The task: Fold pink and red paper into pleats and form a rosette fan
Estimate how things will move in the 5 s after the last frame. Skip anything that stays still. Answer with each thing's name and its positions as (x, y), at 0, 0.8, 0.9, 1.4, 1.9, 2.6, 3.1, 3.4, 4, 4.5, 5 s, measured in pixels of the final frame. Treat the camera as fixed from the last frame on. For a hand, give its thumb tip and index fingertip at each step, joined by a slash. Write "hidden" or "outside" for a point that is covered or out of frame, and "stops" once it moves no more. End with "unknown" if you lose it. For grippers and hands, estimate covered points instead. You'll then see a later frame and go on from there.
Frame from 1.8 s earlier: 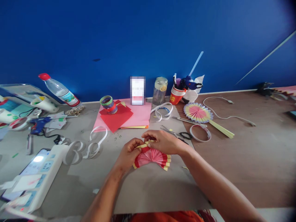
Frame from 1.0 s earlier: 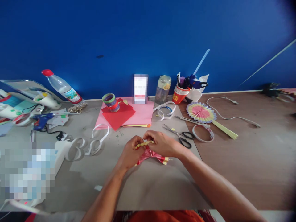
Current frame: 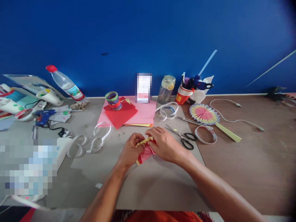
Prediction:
pink and red pleated paper fan with yellow rim: (146, 151) (145, 150) (145, 150) (146, 150) (149, 149) (148, 148) (144, 149) (145, 147) (150, 147) (150, 147) (150, 132)
left hand: (148, 143)/(143, 140) (145, 144)/(144, 141) (145, 146)/(144, 142) (147, 146)/(144, 139) (145, 148)/(146, 141) (146, 142)/(145, 137) (143, 142)/(143, 138) (141, 141)/(142, 139) (142, 138)/(143, 137) (143, 140)/(142, 134) (145, 140)/(141, 138)
right hand: (151, 141)/(146, 137) (149, 141)/(147, 142) (149, 142)/(147, 143) (152, 141)/(149, 141) (155, 139)/(152, 142) (154, 138)/(154, 141) (150, 138)/(149, 141) (150, 137)/(146, 130) (153, 138)/(148, 127) (152, 137)/(147, 129) (158, 123)/(156, 117)

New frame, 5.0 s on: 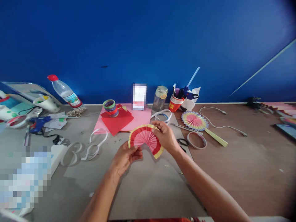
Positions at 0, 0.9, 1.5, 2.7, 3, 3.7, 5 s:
pink and red pleated paper fan with yellow rim: (146, 138) (140, 128) (137, 134) (139, 139) (139, 140) (141, 139) (144, 136)
left hand: (141, 146)/(137, 144) (133, 140)/(133, 141) (137, 140)/(138, 140) (141, 143)/(141, 145) (141, 144)/(141, 145) (142, 144)/(141, 146) (140, 141)/(141, 141)
right hand: (152, 129)/(151, 124) (146, 137)/(149, 141) (139, 139)/(139, 140) (145, 127)/(143, 130) (144, 127)/(141, 130) (149, 122)/(145, 117) (151, 129)/(149, 132)

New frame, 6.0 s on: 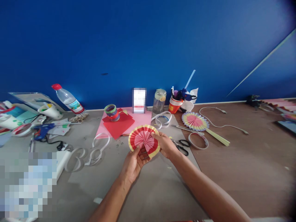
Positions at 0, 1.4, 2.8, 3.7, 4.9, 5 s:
pink and red pleated paper fan with yellow rim: (144, 141) (147, 158) (149, 143) (151, 139) (139, 133) (138, 134)
left hand: (143, 144)/(146, 145) (140, 146)/(140, 149) (139, 144)/(136, 141) (141, 145)/(140, 149) (139, 143)/(136, 145) (139, 143)/(137, 145)
right hand: (150, 133)/(148, 134) (146, 147)/(144, 150) (153, 133)/(152, 134) (156, 130)/(157, 131) (146, 141)/(150, 146) (145, 142)/(150, 146)

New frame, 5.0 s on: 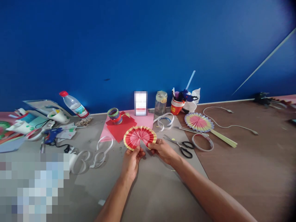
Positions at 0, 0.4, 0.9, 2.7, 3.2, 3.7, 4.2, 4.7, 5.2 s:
pink and red pleated paper fan with yellow rim: (140, 137) (141, 137) (145, 134) (149, 142) (150, 147) (146, 141) (144, 144) (147, 147) (147, 145)
left hand: (141, 145)/(139, 148) (140, 145)/(140, 149) (138, 145)/(138, 145) (139, 145)/(136, 141) (148, 153)/(149, 150) (143, 147)/(143, 144) (142, 148)/(142, 145) (147, 151)/(147, 145) (142, 146)/(144, 142)
right hand: (147, 144)/(152, 149) (146, 147)/(151, 150) (153, 143)/(157, 149) (156, 142)/(156, 139) (156, 145)/(155, 137) (149, 145)/(149, 147) (158, 144)/(154, 139) (154, 145)/(153, 148) (153, 145)/(152, 147)

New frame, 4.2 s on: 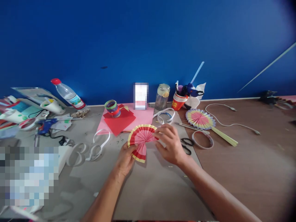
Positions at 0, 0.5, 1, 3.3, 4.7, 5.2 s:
pink and red pleated paper fan with yellow rim: (142, 139) (145, 142) (145, 141) (146, 139) (148, 133) (146, 138)
right hand: (157, 140)/(153, 135) (152, 141)/(151, 144) (151, 141)/(150, 143) (152, 138)/(152, 141) (155, 135)/(154, 138) (152, 138)/(151, 141)

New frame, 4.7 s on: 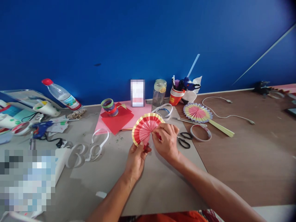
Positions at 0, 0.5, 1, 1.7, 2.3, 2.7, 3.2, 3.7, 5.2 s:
pink and red pleated paper fan with yellow rim: (147, 129) (145, 134) (145, 136) (155, 142) (159, 152) (160, 150) (158, 150) (157, 152) (157, 154)
left hand: (146, 142)/(146, 143) (156, 147)/(153, 137) (154, 145)/(152, 136) (153, 154)/(159, 156) (141, 142)/(142, 133) (149, 139)/(148, 139) (149, 137)/(147, 139) (149, 138)/(148, 140) (147, 139)/(148, 143)
right hand: (154, 131)/(153, 134) (151, 134)/(150, 137) (151, 136)/(149, 139) (162, 129)/(158, 123) (158, 139)/(156, 142) (158, 138)/(158, 143) (156, 137)/(160, 142) (153, 139)/(156, 144) (153, 137)/(151, 143)

